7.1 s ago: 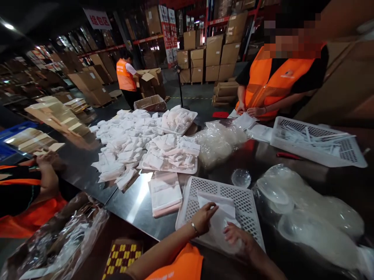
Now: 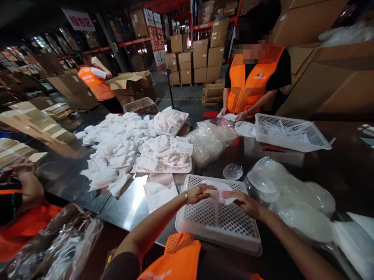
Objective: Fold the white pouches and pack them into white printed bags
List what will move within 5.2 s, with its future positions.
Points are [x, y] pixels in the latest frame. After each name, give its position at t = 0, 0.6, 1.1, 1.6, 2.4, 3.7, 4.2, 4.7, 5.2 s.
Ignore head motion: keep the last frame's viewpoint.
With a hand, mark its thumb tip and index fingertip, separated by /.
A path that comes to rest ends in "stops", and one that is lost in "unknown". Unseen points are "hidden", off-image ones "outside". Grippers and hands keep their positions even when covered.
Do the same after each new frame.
white pouch: [221, 192] [218, 198] [220, 199] [218, 202] [218, 195] hidden hidden hidden hidden
white pouch: [161, 192] [161, 192] [161, 192] [161, 192] [161, 192] [161, 192] [162, 191] [162, 189] [197, 186]
translucent silicone pad: hidden hidden hidden hidden hidden hidden hidden [257, 204] [233, 209]
left hand: [211, 194]/[212, 196] [209, 208]/[211, 211] [200, 195]/[205, 202] [202, 194]/[204, 198] [220, 202]/[220, 201] [159, 190]/[160, 186] [166, 203]/[166, 198] [166, 201]/[168, 203] [194, 193]/[197, 192]
right hand: [230, 200]/[222, 199] [231, 208]/[225, 206] [239, 204]/[233, 207] [233, 200]/[232, 206] [227, 202]/[222, 194] [266, 194]/[261, 192] unknown

